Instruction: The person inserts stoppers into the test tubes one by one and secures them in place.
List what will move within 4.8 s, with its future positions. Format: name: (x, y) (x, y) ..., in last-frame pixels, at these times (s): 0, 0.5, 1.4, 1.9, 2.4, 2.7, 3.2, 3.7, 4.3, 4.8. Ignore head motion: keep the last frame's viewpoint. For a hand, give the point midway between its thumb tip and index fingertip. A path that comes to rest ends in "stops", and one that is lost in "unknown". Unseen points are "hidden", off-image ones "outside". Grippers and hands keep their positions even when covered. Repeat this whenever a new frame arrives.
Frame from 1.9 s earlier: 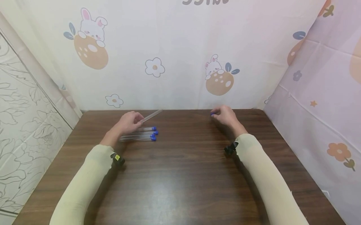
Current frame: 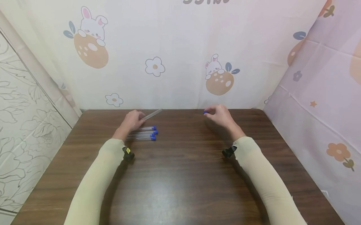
clear test tube: (148, 117) (147, 117) (145, 116) (143, 114) (143, 113) (143, 115) (142, 112) (142, 113) (144, 113) (146, 114)

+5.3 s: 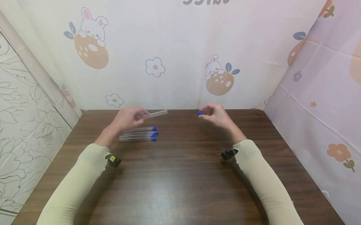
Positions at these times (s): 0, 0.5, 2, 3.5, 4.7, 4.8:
clear test tube: (150, 115) (154, 116) (167, 121) (165, 121) stops
blue stopper: (200, 113) (196, 115) (187, 119) (184, 120) stops
left hand: (150, 117) (155, 118) (165, 122) (171, 121) stops
right hand: (206, 114) (202, 116) (193, 122) (189, 121) stops

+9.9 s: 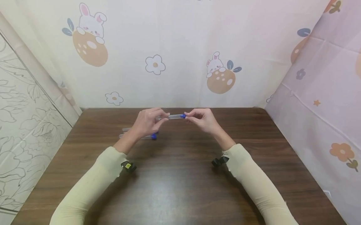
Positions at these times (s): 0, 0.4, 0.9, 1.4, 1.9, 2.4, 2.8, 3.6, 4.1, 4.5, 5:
clear test tube: (166, 117) (166, 117) (166, 117) (167, 118) (167, 119) (167, 119) (167, 120) (168, 119) (163, 118) (158, 117) (147, 117)
blue stopper: (183, 116) (184, 114) (184, 116) (184, 118) (184, 119) (184, 118) (184, 119) (184, 119) (180, 117) (175, 115) (164, 115)
left hand: (174, 118) (173, 118) (173, 119) (174, 120) (174, 121) (173, 121) (173, 122) (175, 121) (171, 118) (165, 117) (154, 118)
right hand: (191, 118) (191, 116) (191, 118) (191, 120) (191, 121) (192, 120) (192, 120) (193, 119) (195, 115) (198, 115) (206, 116)

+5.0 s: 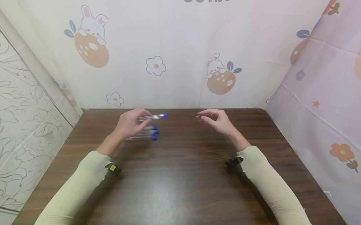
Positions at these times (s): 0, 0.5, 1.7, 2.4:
clear test tube: (148, 117) (144, 115) (142, 119) (141, 120)
blue stopper: (164, 116) (161, 113) (158, 116) (154, 118)
left hand: (155, 118) (150, 116) (148, 120) (145, 121)

